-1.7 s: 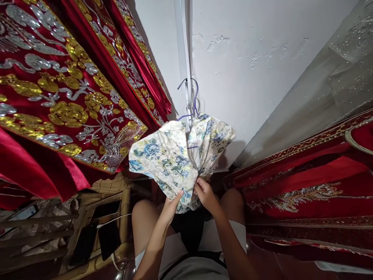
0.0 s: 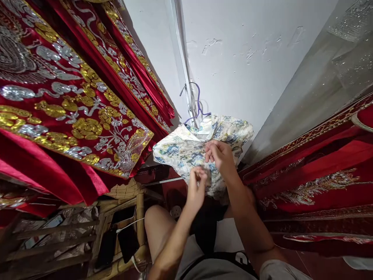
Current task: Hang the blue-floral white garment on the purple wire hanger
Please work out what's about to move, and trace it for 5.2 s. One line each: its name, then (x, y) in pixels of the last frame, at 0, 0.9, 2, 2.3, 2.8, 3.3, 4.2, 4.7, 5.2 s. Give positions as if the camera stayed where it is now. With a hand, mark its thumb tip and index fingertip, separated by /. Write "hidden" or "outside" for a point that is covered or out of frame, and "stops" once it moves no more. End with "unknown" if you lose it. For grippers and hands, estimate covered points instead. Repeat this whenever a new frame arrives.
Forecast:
blue-floral white garment: (201, 152) (195, 150) (209, 197) (200, 187) (196, 173) (202, 164) (206, 170) (209, 161) (203, 161)
purple wire hanger: (199, 117) (199, 117) (199, 117) (199, 117) (199, 117) (199, 117) (209, 124) (198, 121) (197, 123)
left hand: (206, 174)/(204, 170) (154, 165)/(154, 159) (199, 191)/(199, 196) (178, 215)/(177, 209) (165, 170)/(158, 177) (160, 142)/(163, 140) (177, 132)/(179, 136) (159, 126)/(164, 135) (156, 139)/(158, 141)
right hand: (207, 142)/(206, 154) (202, 171)/(204, 180) unknown

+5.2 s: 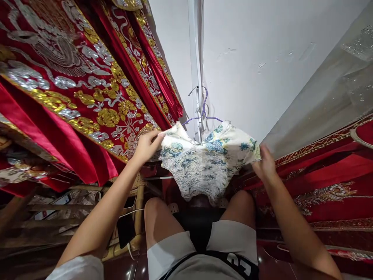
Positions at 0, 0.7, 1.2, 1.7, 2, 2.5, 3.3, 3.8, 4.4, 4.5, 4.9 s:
blue-floral white garment: (205, 159) hidden hidden (182, 157) (184, 158) (188, 156) (199, 150) (195, 153) (193, 151) (198, 151) (206, 164)
purple wire hanger: (203, 123) hidden hidden (195, 118) stops
right hand: (257, 140)/(249, 142) (266, 214)/(229, 192) (246, 189)/(232, 184) (198, 177)/(199, 189) (205, 177)/(206, 187) (207, 178)/(211, 189) (201, 146)/(203, 154) (200, 129)/(201, 138) (194, 162)/(196, 170) (197, 167)/(198, 176) (212, 169)/(212, 178)

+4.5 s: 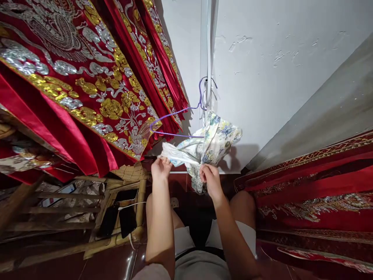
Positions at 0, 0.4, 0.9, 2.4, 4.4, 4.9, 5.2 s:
blue-floral white garment: (203, 149) (210, 163) (202, 184) (206, 156) (211, 147) (169, 194) (195, 162)
purple wire hanger: (195, 117) (195, 117) (195, 117) (195, 117) (183, 102) (172, 152) (185, 138)
left hand: (159, 157)/(159, 157) (183, 158)/(185, 161) (194, 161)/(201, 160) (182, 127)/(181, 125) (175, 110)/(171, 118) (206, 132)/(199, 136) unknown
right hand: (201, 166)/(202, 175) (216, 169)/(216, 178) (198, 178)/(196, 161) (243, 130)/(242, 117) (264, 114)/(235, 123) (216, 160)/(211, 134) (237, 150)/(246, 125)

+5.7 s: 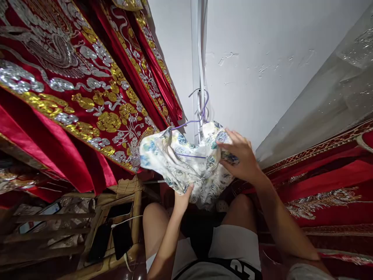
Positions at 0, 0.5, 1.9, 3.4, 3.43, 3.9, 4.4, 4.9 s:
blue-floral white garment: (192, 166) (194, 164) (206, 156) (203, 194) (203, 194) (201, 182) (199, 174) (205, 166)
purple wire hanger: (195, 131) (216, 125) stops
left hand: (193, 183)/(186, 175) (197, 192)/(192, 183) (211, 177)/(210, 172) (202, 169)/(204, 171) (204, 170)/(207, 171) (190, 191)/(187, 198) (168, 175)/(171, 176) (188, 136)/(190, 132)
right hand: (219, 161)/(215, 146) (204, 183)/(212, 192) (217, 141)/(212, 152) (211, 166)/(194, 177) (211, 165)/(191, 177) (213, 152)/(208, 145) (225, 150)/(228, 153) (231, 158)/(234, 142)

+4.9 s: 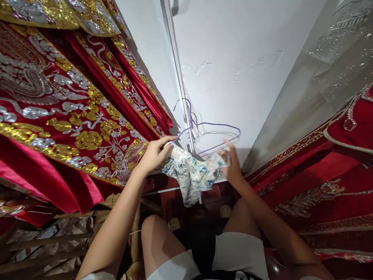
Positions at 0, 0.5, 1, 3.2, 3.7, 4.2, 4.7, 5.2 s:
blue-floral white garment: (194, 173) (195, 172) (197, 171) (181, 168) (188, 164) (196, 162) (193, 170) (183, 163)

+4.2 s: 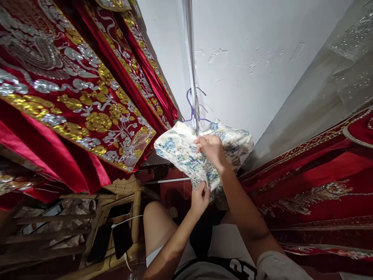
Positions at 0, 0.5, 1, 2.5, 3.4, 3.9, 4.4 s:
blue-floral white garment: (201, 154) (200, 161) (188, 154) (190, 176) (199, 169) (194, 168) (189, 166)
left hand: (210, 188)/(206, 195) (191, 144)/(192, 139) (140, 156)/(141, 158) (164, 174)/(157, 174) (173, 139)/(174, 136) unknown
right hand: (197, 141)/(194, 148) (197, 139)/(194, 146) (197, 169)/(197, 175) (213, 146)/(211, 148) (226, 147)/(224, 137) unknown

